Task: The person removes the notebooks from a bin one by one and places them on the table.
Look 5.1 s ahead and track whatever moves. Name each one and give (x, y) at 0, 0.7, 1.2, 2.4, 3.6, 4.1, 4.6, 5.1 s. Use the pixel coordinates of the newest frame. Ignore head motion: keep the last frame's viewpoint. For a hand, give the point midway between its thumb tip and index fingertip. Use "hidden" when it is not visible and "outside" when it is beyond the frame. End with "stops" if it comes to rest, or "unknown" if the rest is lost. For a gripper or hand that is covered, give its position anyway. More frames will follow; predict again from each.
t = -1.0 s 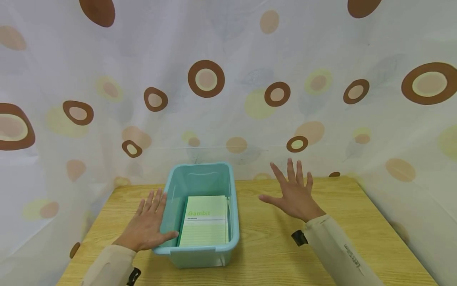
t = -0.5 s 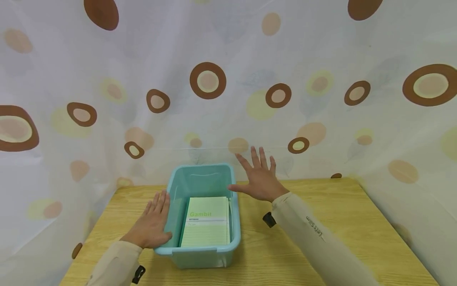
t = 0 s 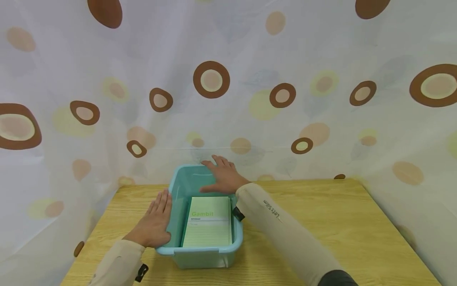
light green notebook: (207, 222) (207, 222) (208, 223) (208, 224) (208, 222) (207, 216) (208, 200) (214, 167)
right hand: (207, 174) (199, 192) (195, 200) (196, 203) (194, 197) (193, 186) (193, 168) (200, 132)

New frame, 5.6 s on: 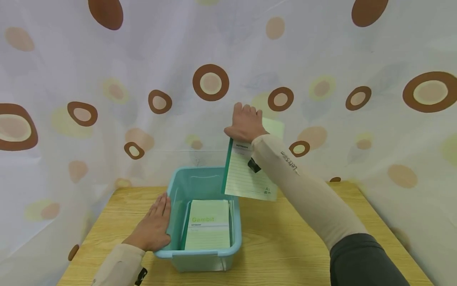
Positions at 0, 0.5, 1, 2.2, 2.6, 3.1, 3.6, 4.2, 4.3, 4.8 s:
light green notebook: (253, 160) (272, 181) (264, 200) (263, 214) stops
right hand: (239, 124) (257, 149) (249, 172) (244, 190) (242, 191) (242, 183) (242, 161) (200, 174) (198, 178) (201, 195)

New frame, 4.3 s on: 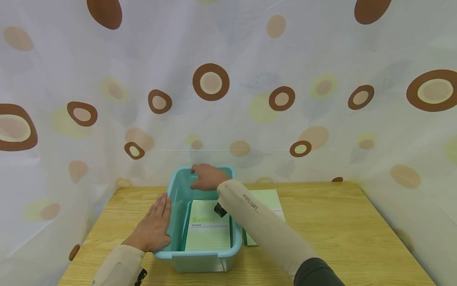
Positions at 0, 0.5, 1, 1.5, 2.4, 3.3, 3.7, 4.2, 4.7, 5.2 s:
light green notebook: (207, 226) (207, 226) (206, 226) (206, 227) (206, 225) (207, 223) (208, 222) (205, 218) (205, 206) (209, 181)
right hand: (198, 178) (201, 195) (197, 210) (196, 207) (192, 201) (192, 198) (193, 195) (191, 188) (188, 174) (194, 146)

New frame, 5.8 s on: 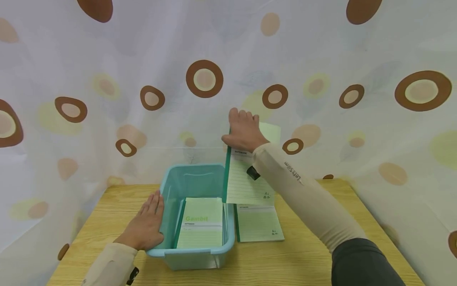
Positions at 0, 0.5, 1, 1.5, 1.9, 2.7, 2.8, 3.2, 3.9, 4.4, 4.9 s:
light green notebook: (251, 164) (288, 184) (301, 200) (302, 206) (302, 210) stops
right hand: (237, 131) (271, 153) (280, 173) (280, 181) (278, 186) (275, 187) (276, 187) (273, 177) (229, 162) (197, 176) (191, 189)

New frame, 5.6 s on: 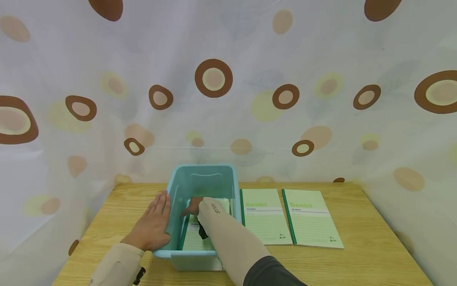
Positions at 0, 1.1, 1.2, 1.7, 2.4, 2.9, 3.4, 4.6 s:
light green notebook: (205, 225) (205, 225) (205, 225) (206, 225) (205, 219) (203, 207) (208, 178) (284, 218)
right hand: (192, 201) (193, 198) (193, 198) (193, 197) (192, 190) (189, 174) (195, 140) (265, 180)

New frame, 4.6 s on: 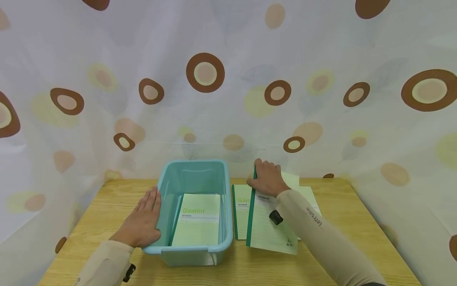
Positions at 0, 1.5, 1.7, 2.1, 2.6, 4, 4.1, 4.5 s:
light green notebook: (274, 213) (263, 261) stops
right hand: (256, 176) (242, 225) (242, 224) (240, 216) (237, 179) (191, 195) (191, 198) (192, 204)

